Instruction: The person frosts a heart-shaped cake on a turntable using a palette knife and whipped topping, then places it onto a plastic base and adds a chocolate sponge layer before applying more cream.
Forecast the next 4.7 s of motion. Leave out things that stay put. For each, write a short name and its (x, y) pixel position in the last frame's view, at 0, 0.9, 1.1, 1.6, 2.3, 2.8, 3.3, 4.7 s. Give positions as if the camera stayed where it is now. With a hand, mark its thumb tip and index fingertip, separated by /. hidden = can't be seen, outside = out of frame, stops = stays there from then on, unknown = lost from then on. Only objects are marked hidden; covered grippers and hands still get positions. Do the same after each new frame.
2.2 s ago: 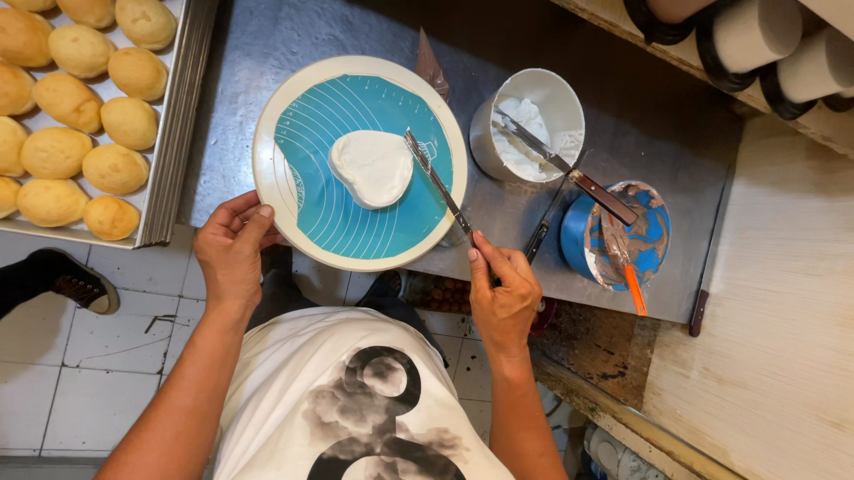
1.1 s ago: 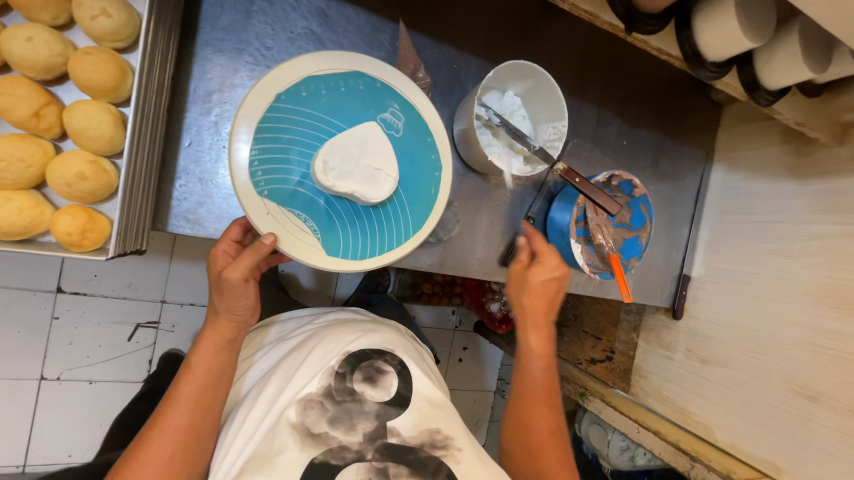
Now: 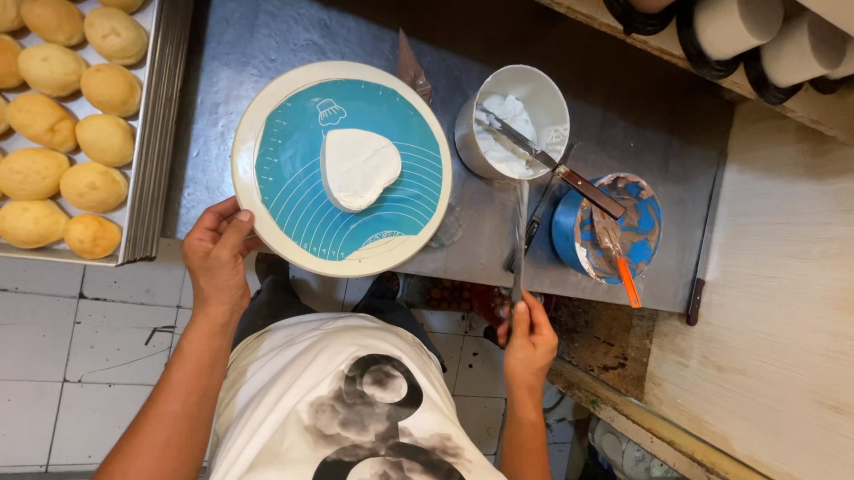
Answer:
black-handled palette knife: (518, 260) (432, 201) (424, 200) (395, 213) (520, 173) (464, 225) (432, 203) (521, 184)
left hand: (248, 222)/(246, 207) (255, 223)/(257, 220) (257, 226)/(258, 220) (262, 236)/(262, 230) (297, 261)/(295, 254) (250, 228)/(251, 221) (258, 230)/(254, 221) (275, 245)/(277, 240)
right hand: (523, 313)/(519, 298) (459, 252)/(462, 238) (451, 250)/(456, 238) (428, 255)/(425, 248) (522, 227)/(527, 206) (486, 282)/(486, 266) (458, 256)/(461, 243) (525, 232)/(530, 211)

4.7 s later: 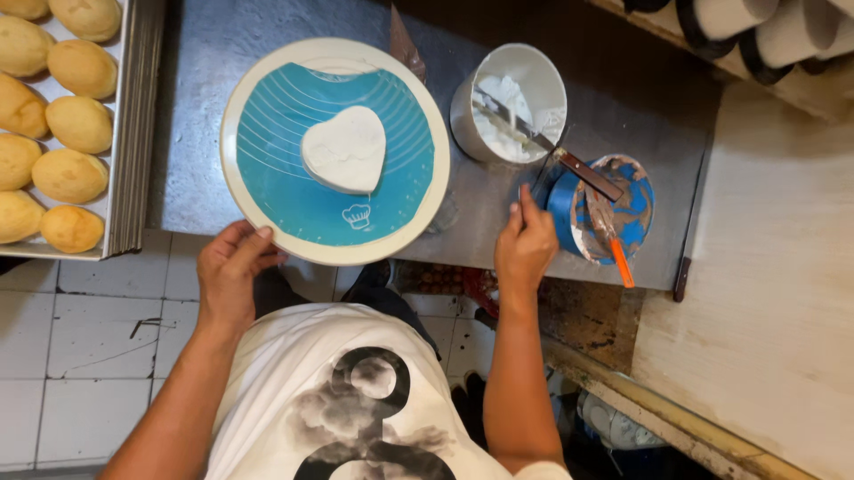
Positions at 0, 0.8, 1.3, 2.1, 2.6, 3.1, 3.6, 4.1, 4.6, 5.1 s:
black-handled palette knife: (518, 167) (413, 169) (384, 177) (515, 186) (517, 174) (436, 193) (426, 174) (406, 174) (442, 242) (510, 150)
left hand: (268, 236)/(270, 230) (245, 216)/(241, 204) (248, 217)/(244, 204) (266, 242)/(261, 228) (295, 259)/(294, 254) (244, 217)/(245, 215) (259, 227)/(257, 223) (262, 231)/(258, 227) (261, 234)/(261, 229) (353, 287)/(345, 276)
right hand: (522, 216)/(528, 194) (444, 219)/(450, 203) (417, 225)/(421, 208) (527, 225)/(524, 211) (516, 242)/(525, 214) (459, 249)/(466, 233) (449, 232)/(459, 218) (433, 232)/(442, 217) (441, 246)/(437, 233) (503, 212)/(512, 187)

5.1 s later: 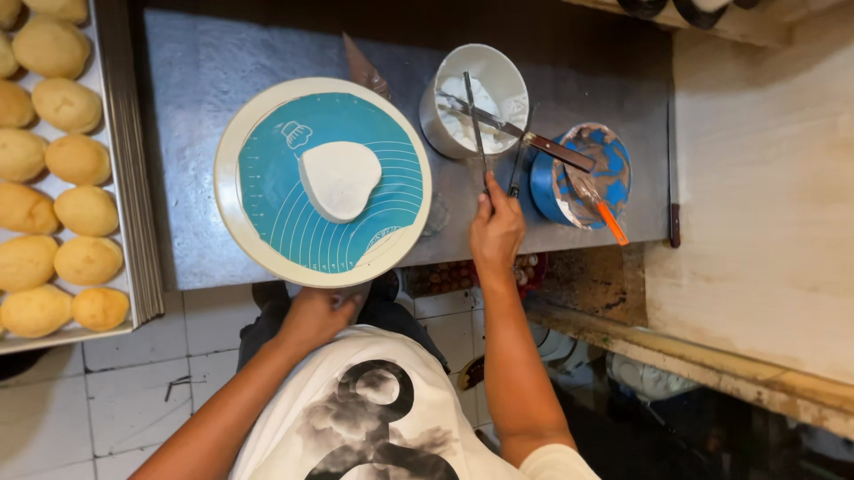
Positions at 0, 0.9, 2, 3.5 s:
black-handled palette knife: (480, 147) (515, 224) (490, 216) (477, 193)
crumpled grey cloth: (436, 216) (442, 193) (440, 226) (433, 195)
left hand: (365, 304)/(355, 296) (445, 211)/(444, 188) (456, 239)/(443, 227) (442, 215)/(438, 197)
right hand: (487, 205)/(490, 180) (534, 269)/(523, 263) (506, 235)/(503, 223) (486, 283)/(491, 288)

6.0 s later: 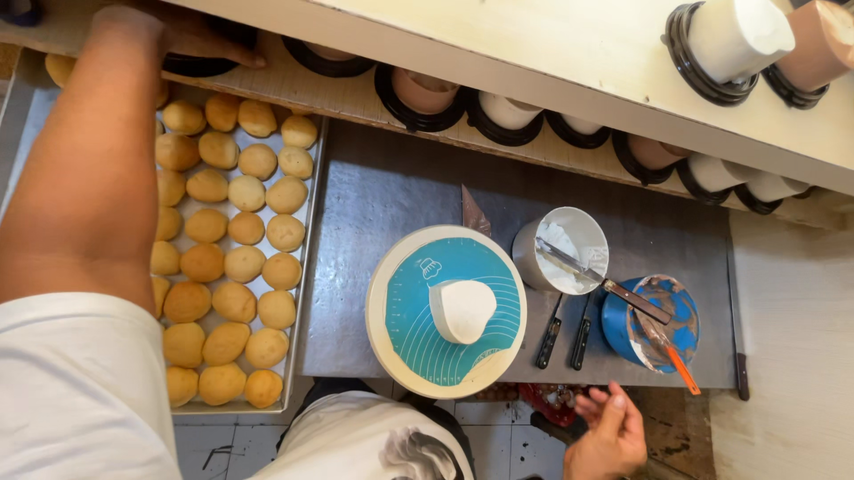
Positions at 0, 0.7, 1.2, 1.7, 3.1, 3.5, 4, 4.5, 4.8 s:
stack of black plastic bases: (200, 53) (160, 47) (413, 324) (406, 399) (313, 341) (295, 327) (166, 69) (341, 73) hidden
round black plastic base: hidden hidden hidden hidden hidden (269, 380) (381, 377) (577, 398) (562, 419)
left hand: (263, 79)/(236, 11) (154, 103)/(153, 33) (442, 388)/(389, 353) outside/(390, 469) (286, 432)/(281, 384) (250, 384)/(256, 361) (179, 141)/(154, 76) (222, 76)/(205, 71) (377, 316)/(383, 322)
right hand: (622, 404)/(617, 391) (590, 340)/(583, 327) (445, 405)/(445, 361) (452, 473)/(453, 457) (295, 427)/(313, 438) (269, 434)/(288, 437) (454, 440)/(445, 425) (576, 435)/(582, 423) (609, 455)/(613, 461)

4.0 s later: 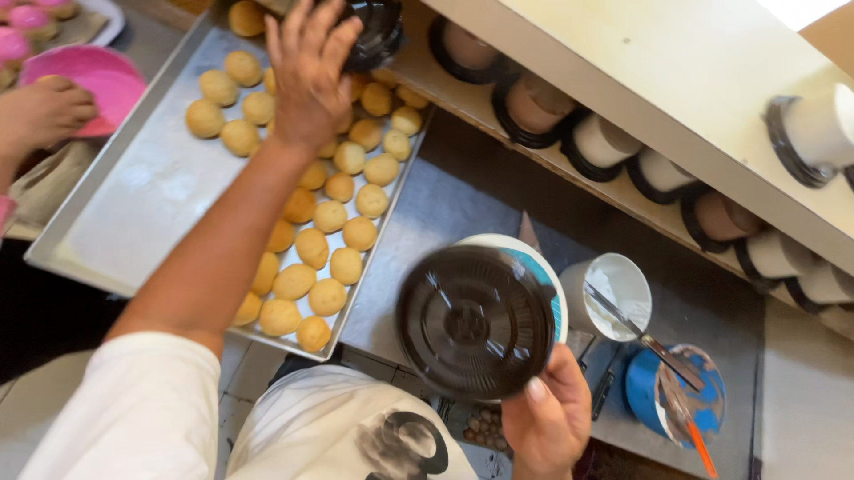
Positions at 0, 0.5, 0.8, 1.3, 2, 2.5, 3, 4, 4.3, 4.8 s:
round turntable with blue mat: (491, 304) (491, 304) (491, 304) (491, 304) (501, 314) (497, 317) (501, 321) stops
white heart-shaped cake: (515, 315) (515, 315) (515, 315) (515, 315) (525, 321) (522, 322) (520, 322) (518, 319) (524, 328) (522, 333)
black-handled palette knife: (608, 377) (608, 377) (608, 377) (608, 377) (599, 403) (586, 434) (533, 409) (525, 371) (528, 379) (530, 381)
stack of black plastic bases: (358, 29) (475, 75) hidden hidden hidden hidden hidden hidden hidden hidden
round black plastic base: (475, 321) (606, 431) (585, 450) (499, 470) (440, 450) (424, 420) (439, 441) (444, 444) (430, 449) (388, 396)
left hand: (347, 87)/(357, 29) (386, 51)/(377, 42) (457, 285)/(460, 292) (478, 451)/(485, 423) (452, 409)/(477, 396) (438, 373)/(451, 381) (451, 384)/(455, 400) (453, 388)/(459, 388) (430, 397)/(438, 411) (358, 371)/(389, 353)
right hand: (536, 391)/(527, 378) (599, 467)/(608, 457) outside (625, 423)/(624, 416) (600, 448)/(606, 438) outside (562, 479)/(569, 469) (543, 418)/(551, 411) (548, 429)/(555, 422) (551, 432)/(558, 426)

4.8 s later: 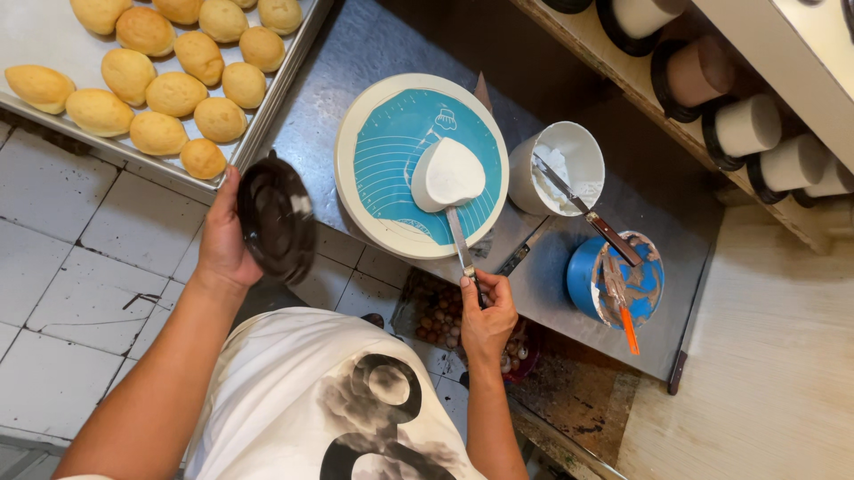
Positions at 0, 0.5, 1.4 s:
white heart-shaped cake: (447, 175) (448, 179) (430, 179)
black-handled palette knife: (460, 244) (463, 251) (458, 264)
round black plastic base: (276, 219) (301, 162) (400, 178)
left hand: (233, 179)/(282, 172) (234, 138)/(266, 124) (362, 145)/(388, 149)

